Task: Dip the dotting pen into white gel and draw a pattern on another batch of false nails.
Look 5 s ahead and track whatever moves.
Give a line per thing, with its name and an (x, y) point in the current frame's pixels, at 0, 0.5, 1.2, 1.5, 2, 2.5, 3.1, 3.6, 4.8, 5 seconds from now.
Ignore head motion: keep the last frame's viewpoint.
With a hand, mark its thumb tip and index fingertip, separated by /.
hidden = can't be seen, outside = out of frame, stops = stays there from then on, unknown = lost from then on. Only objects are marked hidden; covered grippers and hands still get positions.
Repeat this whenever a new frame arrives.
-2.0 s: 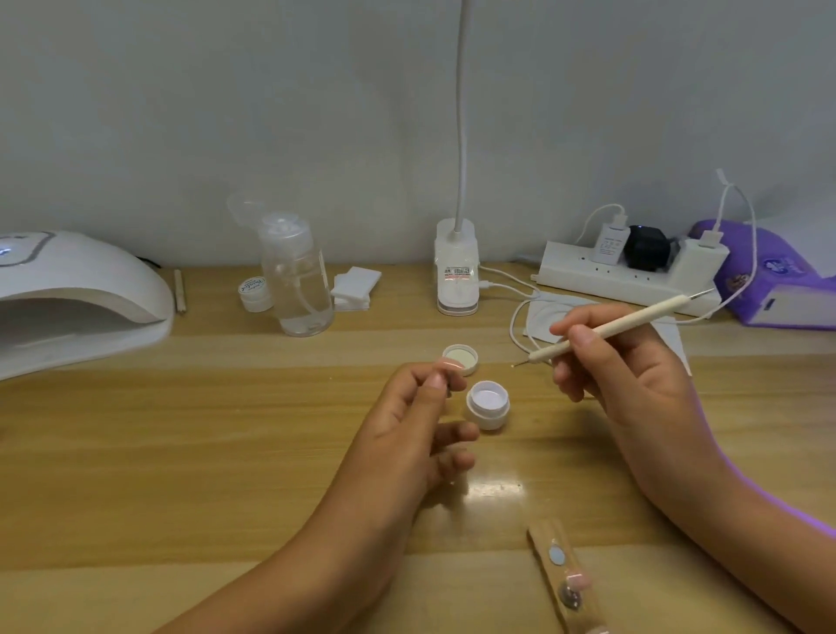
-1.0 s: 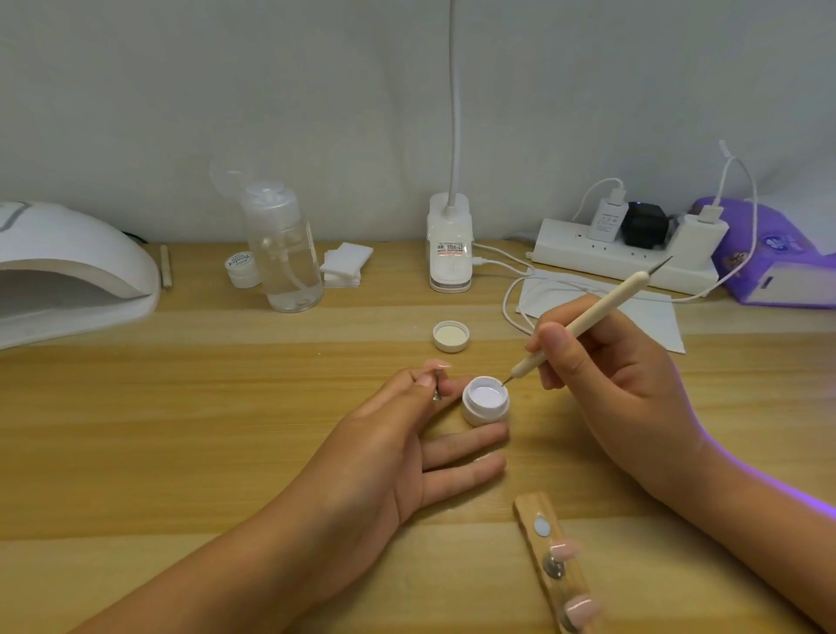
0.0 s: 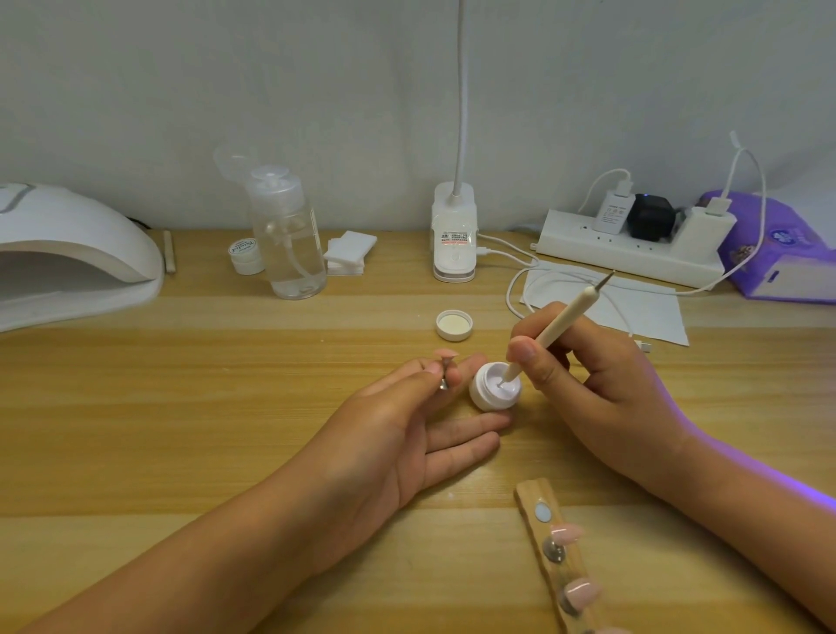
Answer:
cream dotting pen: (555, 328) (581, 306) (636, 315) (660, 362) (644, 369) (642, 372) (638, 375) (646, 370) (661, 334) (602, 295)
pink false nail on a small metal stand: (445, 356) (445, 355) (488, 377) (508, 390) (515, 404) (513, 407) (513, 408) (514, 408) (516, 413) (521, 422)
left hand: (451, 366)/(465, 383) (451, 364)/(466, 382) (502, 407)/(517, 389) (515, 418)/(539, 397) (523, 425)/(531, 409) (528, 425)/(533, 409) (526, 428)/(535, 411) (524, 428)/(531, 415) (529, 430)/(534, 411) (533, 445)/(548, 418)
right hand: (511, 344)/(505, 351) (538, 306)/(525, 330) (561, 304)/(580, 316) (577, 309)/(607, 350) (557, 336)/(593, 377) (553, 346)/(600, 381) (548, 352)/(596, 381) (556, 339)/(601, 378) (590, 296)/(578, 305) (556, 306)/(529, 311)

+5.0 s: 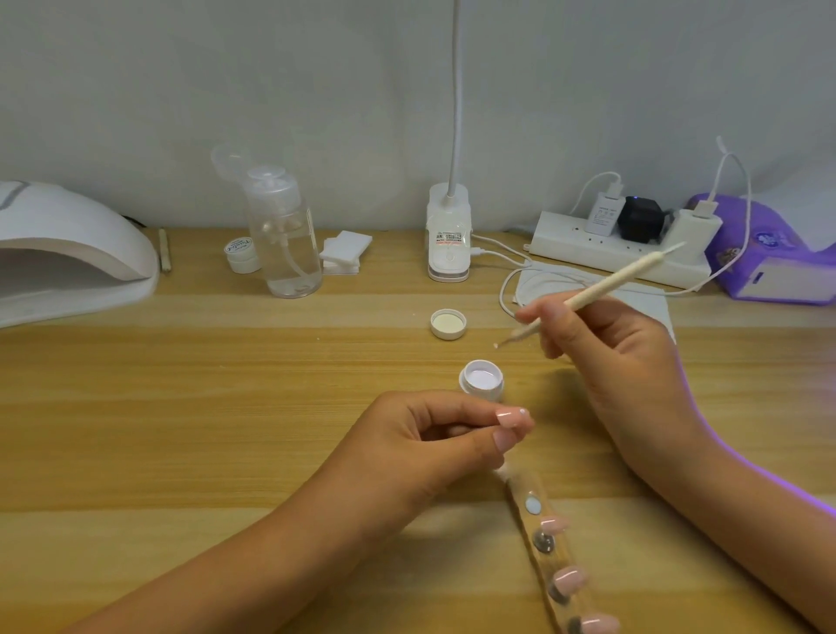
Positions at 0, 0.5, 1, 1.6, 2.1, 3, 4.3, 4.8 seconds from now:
cream dotting pen: (590, 294) (533, 311) (523, 320) (604, 315) (640, 353) (640, 360) (625, 365) (627, 362)
pink false nail on a small metal stand: (512, 417) (522, 428) (522, 426) (515, 409) (508, 398) stops
left hand: (523, 438)/(538, 413) (530, 445)/(548, 434) (534, 445)/(551, 432) (532, 429)/(540, 419) (515, 422)/(531, 399) (522, 421)/(533, 402) (519, 425)/(532, 418) (517, 422)/(531, 415)
right hand: (547, 305)/(520, 309) (495, 331)/(484, 337) (483, 343)/(478, 351) (539, 316)/(546, 318) (560, 313)/(591, 362) (553, 327)/(594, 370) (538, 343)/(579, 377) (542, 339)/(584, 373)

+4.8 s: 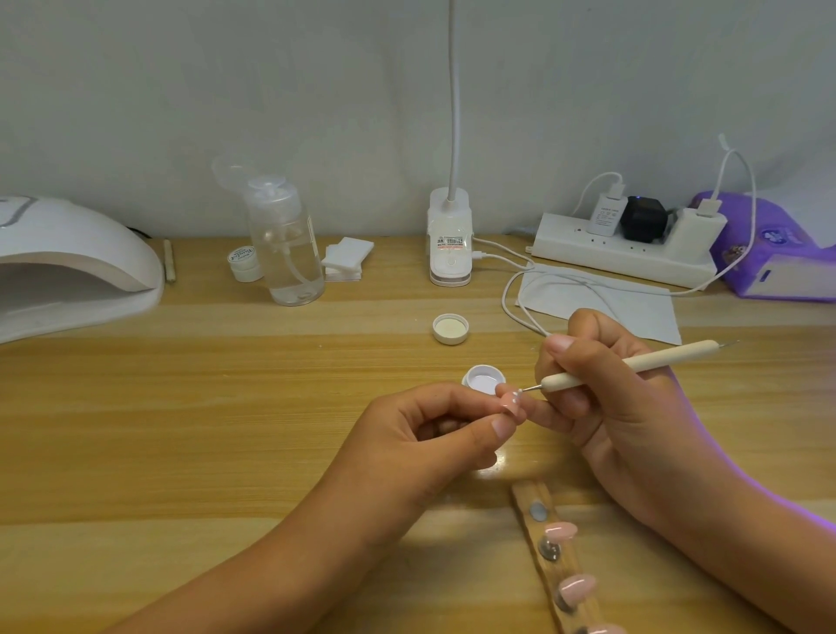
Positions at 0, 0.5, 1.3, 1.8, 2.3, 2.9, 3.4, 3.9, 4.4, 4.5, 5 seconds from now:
cream dotting pen: (630, 366) (627, 370) (637, 365) (673, 347) (586, 285) (546, 291) (520, 308) (508, 316) (548, 292) (562, 282) (683, 292)
pink false nail on a small metal stand: (511, 401) (510, 403) (515, 406) (524, 425) (528, 422) (528, 430) (523, 421) (520, 418) (519, 412) (517, 412) (493, 394)
left hand: (519, 430)/(533, 422) (520, 432)/(535, 422) (520, 437)/(532, 430) (533, 443)/(549, 423) (535, 440)/(543, 427) (538, 451)/(543, 443) (533, 448)/(541, 442) (532, 442)/(540, 436) (530, 437)/(545, 422) (525, 433)/(544, 424) (502, 410)/(526, 396)
right hand: (543, 344)/(587, 378) (539, 349)/(585, 384) (549, 342)/(591, 377) (593, 290)/(601, 333) (525, 303)/(509, 297) (516, 305)/(494, 316) (487, 331)/(477, 340) (477, 341)/(473, 353) (517, 305)/(497, 312) (532, 292)/(508, 304) (580, 274)/(612, 288)

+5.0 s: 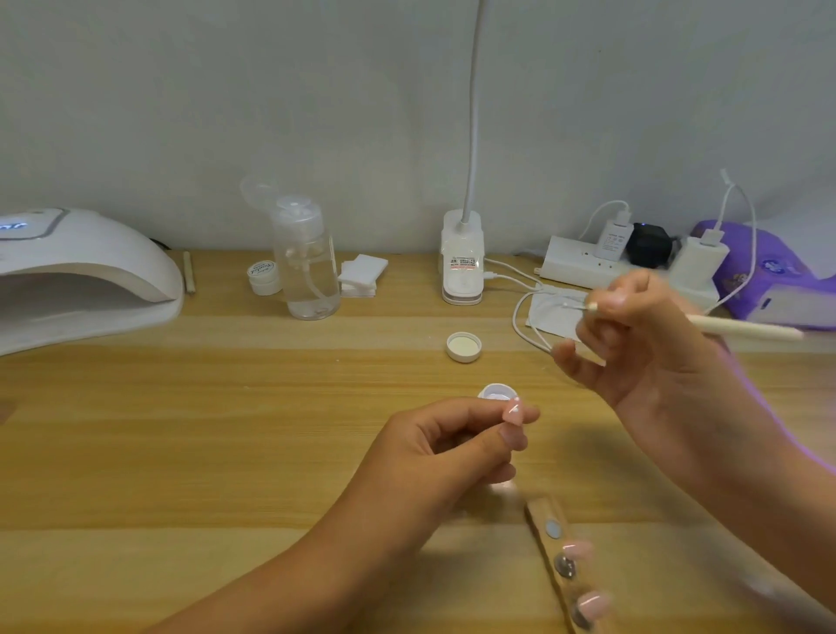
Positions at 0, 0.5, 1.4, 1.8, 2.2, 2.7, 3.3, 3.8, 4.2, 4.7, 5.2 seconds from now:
cream dotting pen: (695, 323) (670, 385) (674, 386) (664, 392) (650, 396) (647, 399) (669, 390) (667, 392) (671, 389) (657, 394) (644, 399)
pink false nail on a small metal stand: (513, 413) (514, 410) (507, 410) (517, 414) (521, 424) (518, 425) (521, 424) (515, 417) (518, 415) (523, 423) (531, 436)
left hand: (523, 429)/(545, 416) (526, 439)/(537, 426) (535, 426)/(549, 415) (531, 441)/(555, 430) (540, 449)/(560, 431) (535, 452)/(557, 434) (536, 449)/(545, 426) (522, 435)/(532, 420) (519, 441)/(542, 420) (527, 442)/(537, 422) (532, 452)/(546, 440)
right hand: (596, 301)/(627, 316) (587, 342)/(613, 381) (586, 343)/(614, 382) (578, 357)/(606, 393) (563, 371)/(599, 399) (561, 371)/(598, 404) (576, 356)/(613, 390) (574, 358)/(613, 392) (582, 350)/(615, 389) (565, 363)/(603, 397) (552, 377)/(594, 404)

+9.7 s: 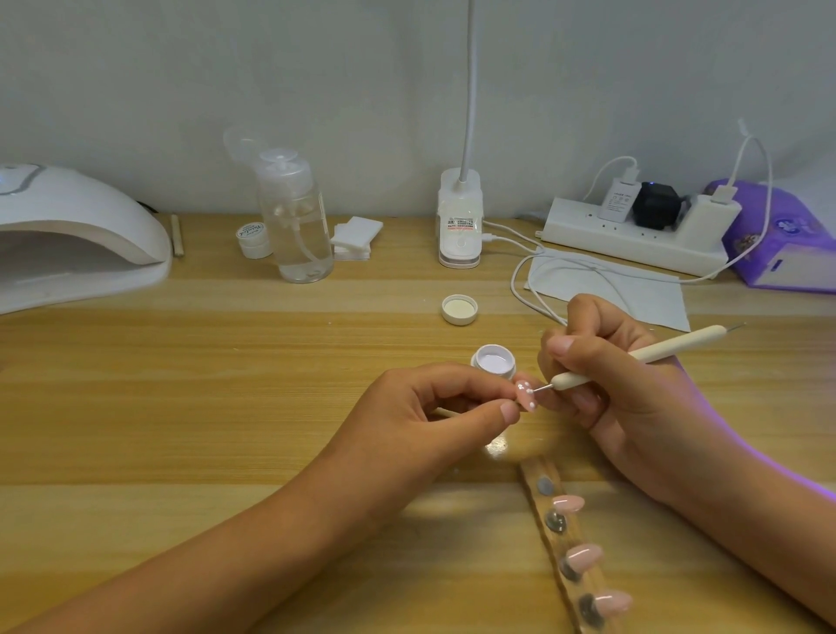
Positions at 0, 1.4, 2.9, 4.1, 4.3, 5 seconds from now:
cream dotting pen: (637, 357) (591, 270) (544, 304) (645, 355) stops
pink false nail on a small metal stand: (525, 396) (532, 409) (537, 412) (516, 383) stops
right hand: (546, 343)/(596, 369) (548, 294)/(523, 305) (506, 332)/(495, 331) (556, 337)/(601, 369) (545, 346)/(599, 373) (543, 344)/(595, 367)

